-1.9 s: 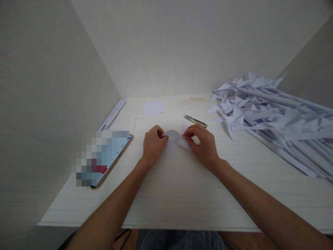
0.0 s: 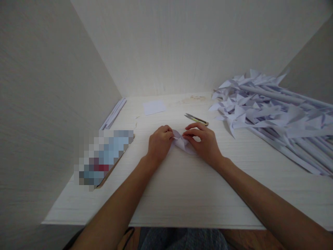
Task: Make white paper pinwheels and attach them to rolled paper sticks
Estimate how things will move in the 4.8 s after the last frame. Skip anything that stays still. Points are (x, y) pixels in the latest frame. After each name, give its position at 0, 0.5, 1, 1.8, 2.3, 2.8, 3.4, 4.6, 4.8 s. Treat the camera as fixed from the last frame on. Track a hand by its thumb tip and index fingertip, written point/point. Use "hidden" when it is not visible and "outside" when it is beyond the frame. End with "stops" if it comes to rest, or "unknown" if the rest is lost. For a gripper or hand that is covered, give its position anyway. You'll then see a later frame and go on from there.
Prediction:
left hand: (172, 135)/(175, 139) (174, 137)/(177, 138) (177, 137)/(171, 134) (174, 135)/(170, 139) (175, 136)/(170, 142) (178, 137)/(173, 143) (178, 139)/(173, 144) (175, 136)/(176, 138) (176, 136)/(177, 138)

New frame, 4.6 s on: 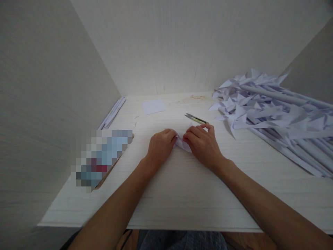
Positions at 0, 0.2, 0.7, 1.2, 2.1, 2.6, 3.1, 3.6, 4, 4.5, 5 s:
white paper pinwheel: (181, 141) (181, 140) (181, 140) (181, 140) (181, 140) (181, 136) (181, 133) (184, 131) (187, 128) stops
left hand: (175, 137)/(176, 138) (175, 137)/(176, 138) (175, 137)/(176, 136) (175, 137)/(176, 137) (174, 134)/(175, 134) (174, 132)/(172, 130) (177, 132)/(173, 124) (177, 137)/(176, 124) (182, 137)/(177, 123) (186, 139)/(179, 124) (189, 139)/(179, 125)
right hand: (184, 136)/(184, 140) (184, 136)/(184, 140) (186, 134)/(185, 138) (185, 135)/(185, 139) (185, 134)/(184, 138) (186, 133)/(185, 135) (188, 132)/(186, 134) (190, 131)/(189, 134) stops

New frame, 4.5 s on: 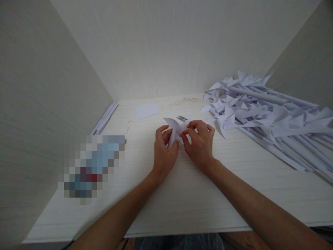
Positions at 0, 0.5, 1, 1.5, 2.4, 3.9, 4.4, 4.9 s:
white paper pinwheel: (177, 131) (177, 132) (173, 133) (173, 133) (174, 132) (186, 128) (199, 123) (196, 121)
rolled white paper stick: hidden hidden hidden hidden hidden hidden (162, 132) (170, 156)
left hand: (177, 142)/(169, 128) (180, 142)/(169, 128) (176, 135)/(163, 128) (172, 134)/(160, 127) (174, 132)/(167, 126) (116, 107)/(113, 108) (168, 119)/(172, 114) (181, 134)/(183, 126)
right hand: (182, 131)/(182, 135) (181, 132)/(181, 136) (182, 136)/(172, 136) (181, 134)/(183, 123) (173, 137)/(173, 132) (180, 130)/(180, 127) (200, 124)/(194, 123) (193, 122)/(192, 121)

